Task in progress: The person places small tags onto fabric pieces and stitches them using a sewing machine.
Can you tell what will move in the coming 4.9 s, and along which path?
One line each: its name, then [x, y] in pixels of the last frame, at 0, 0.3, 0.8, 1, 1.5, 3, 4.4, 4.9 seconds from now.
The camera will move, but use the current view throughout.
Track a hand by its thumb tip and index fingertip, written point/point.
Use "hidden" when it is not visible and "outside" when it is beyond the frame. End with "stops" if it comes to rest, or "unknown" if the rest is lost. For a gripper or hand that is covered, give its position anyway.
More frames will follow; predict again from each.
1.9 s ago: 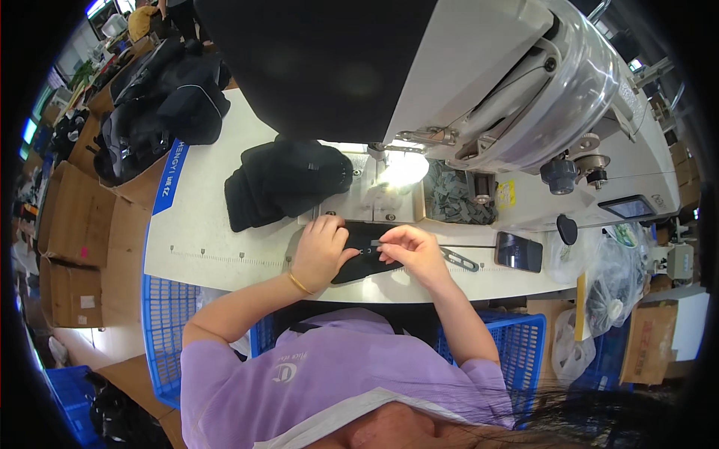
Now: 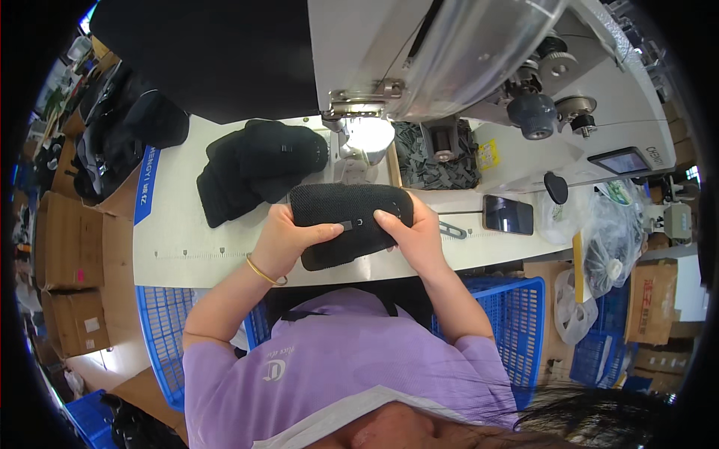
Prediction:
black fabric piece: [351, 222] [351, 216] [348, 163] [349, 153] [348, 147] [346, 174] [332, 149] [285, 144]
small gray tag: [346, 226] [347, 217] [350, 144] hidden hidden [349, 173] hidden hidden
left hand: [338, 229]/[338, 210] [339, 220]/[338, 200] [339, 151]/[342, 132] [340, 140]/[339, 122] [332, 133]/[334, 114] [340, 180]/[341, 162] [291, 108]/[307, 106] [247, 136]/[236, 114]
right hand: [381, 210]/[383, 197] [380, 204]/[380, 191] [394, 137]/[400, 130] [397, 129]/[397, 126] [395, 122]/[397, 120] [383, 170]/[385, 156] [387, 154]/[387, 142] [432, 159]/[442, 149]

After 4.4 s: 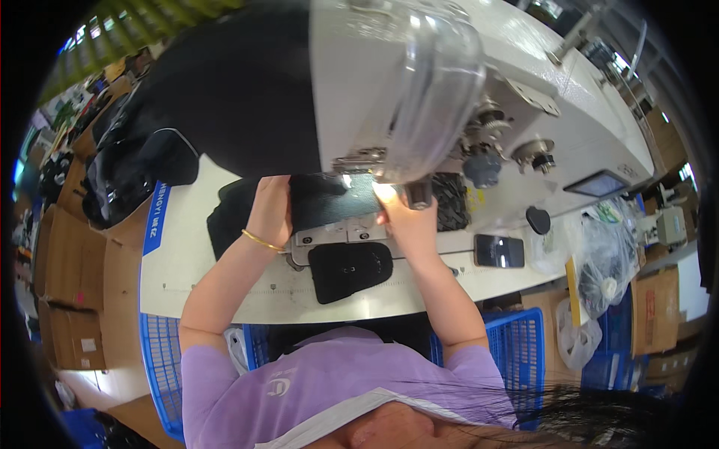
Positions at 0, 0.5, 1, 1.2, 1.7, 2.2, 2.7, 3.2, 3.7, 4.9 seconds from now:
black fabric piece: [334, 199] [270, 199] stops
black fabric piece: [351, 271] [351, 271] [351, 271] [350, 272] [344, 268] [345, 272] [345, 272] [343, 266] [356, 257] [350, 201]
left hand: [298, 162]/[313, 160] [258, 184]/[248, 163] [350, 270]/[330, 247] [353, 275]/[337, 252] [335, 261]/[334, 253] [332, 258]/[331, 265] [332, 260]/[331, 267] [334, 269]/[334, 264] [342, 260]/[342, 249] [335, 187]/[340, 181]
right hand: [383, 204]/[383, 193] [425, 206]/[434, 196] [428, 203]/[433, 201] [434, 200]/[439, 194] [359, 262]/[355, 259] [356, 266]/[352, 262] [352, 268]/[349, 266] [372, 257]/[384, 238] [385, 250]/[382, 242] [392, 180]/[392, 177]

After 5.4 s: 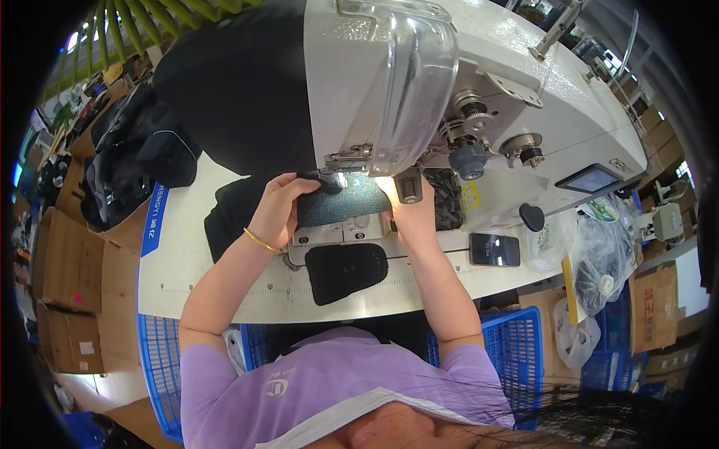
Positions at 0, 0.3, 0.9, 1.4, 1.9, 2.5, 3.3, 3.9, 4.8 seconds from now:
black fabric piece: [342, 199] [344, 199] [342, 227] [337, 202] [335, 202] [341, 199] [247, 196] stops
black fabric piece: [346, 272] [346, 272] [346, 272] [346, 272] [346, 272] [346, 272] [358, 267] [343, 264] [346, 240]
small gray tag: hidden hidden hidden hidden hidden hidden hidden [347, 269] [339, 245]
left hand: [314, 181]/[318, 176] [332, 192]/[334, 184] [338, 231]/[337, 213] [329, 190]/[331, 180] [328, 189]/[331, 184] [306, 181]/[309, 173] [330, 275]/[318, 250] [340, 272]/[340, 264] [330, 246]/[329, 234]
right hand: [385, 177]/[384, 175] [383, 178]/[385, 178] [376, 218]/[375, 208] [373, 181]/[376, 183] [376, 183]/[378, 177] [417, 199]/[417, 194] [395, 214]/[398, 214] [352, 270]/[354, 260] [373, 237]/[376, 231]

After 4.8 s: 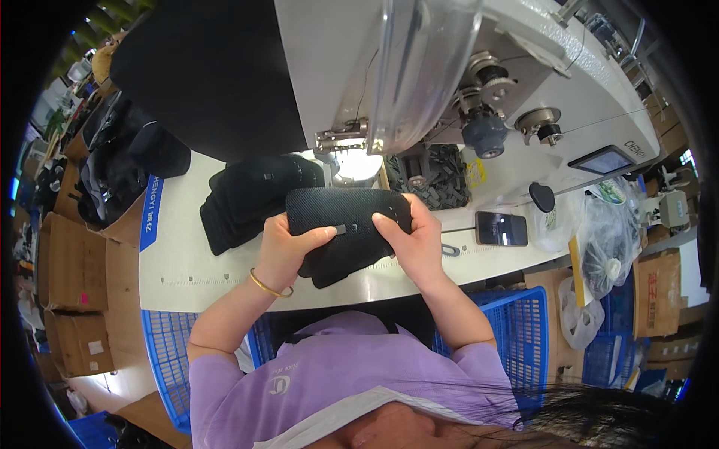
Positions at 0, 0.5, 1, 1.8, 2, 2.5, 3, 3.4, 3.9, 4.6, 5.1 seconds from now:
black fabric piece: [346, 227] [345, 184] [344, 181] [345, 216] [344, 217] [338, 186] [335, 185] [335, 180] [335, 182] [281, 184] [281, 184]
left hand: [331, 230]/[330, 218] [328, 171]/[331, 164] [323, 164]/[329, 162] [339, 222]/[340, 199] [340, 222]/[338, 201] [327, 171]/[329, 163] [325, 167]/[326, 161] [320, 164]/[321, 156] [316, 169]/[314, 154] [336, 252]/[315, 227] [340, 251]/[326, 217]
right hand: [377, 219]/[380, 213] [382, 156]/[383, 150] [385, 154]/[385, 153] [380, 202]/[380, 195] [378, 203]/[379, 193] [381, 158]/[381, 157] [375, 155]/[378, 155] [381, 155]/[381, 156] [374, 156]/[377, 158] [418, 174]/[422, 168] [421, 190]/[418, 187]

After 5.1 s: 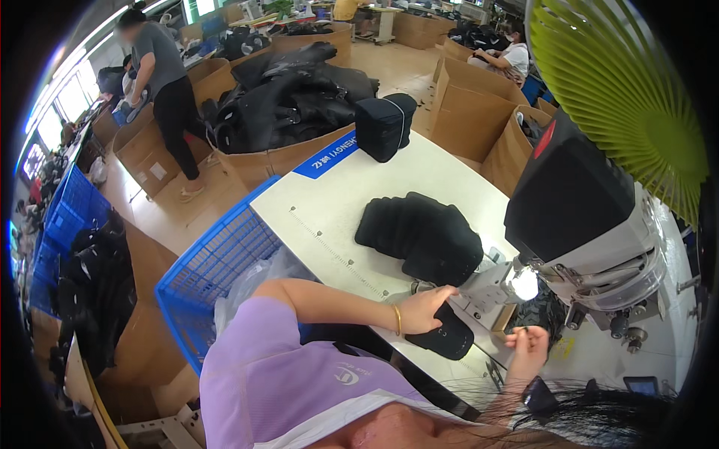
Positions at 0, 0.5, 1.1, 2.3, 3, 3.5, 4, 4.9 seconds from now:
black fabric piece: [443, 331] [444, 316] [470, 324] [509, 288] [513, 286] [500, 312] [501, 306] [513, 284]
small gray tag: [509, 332] [448, 328] [457, 322] hidden hidden [485, 311] [488, 303] hidden
left hand: [440, 322]/[455, 293] [443, 304]/[440, 300] [452, 319]/[456, 313] [500, 268]/[504, 264] [495, 248]/[497, 250] [482, 311]/[488, 297] [482, 304]/[488, 291] [500, 268]/[503, 262]
right hand: [526, 330]/[526, 326] [456, 335]/[453, 328] [487, 332]/[497, 323] [533, 289]/[533, 285] [531, 287]/[530, 289] [506, 320]/[506, 318] [508, 318]/[510, 313] [523, 295]/[528, 286]

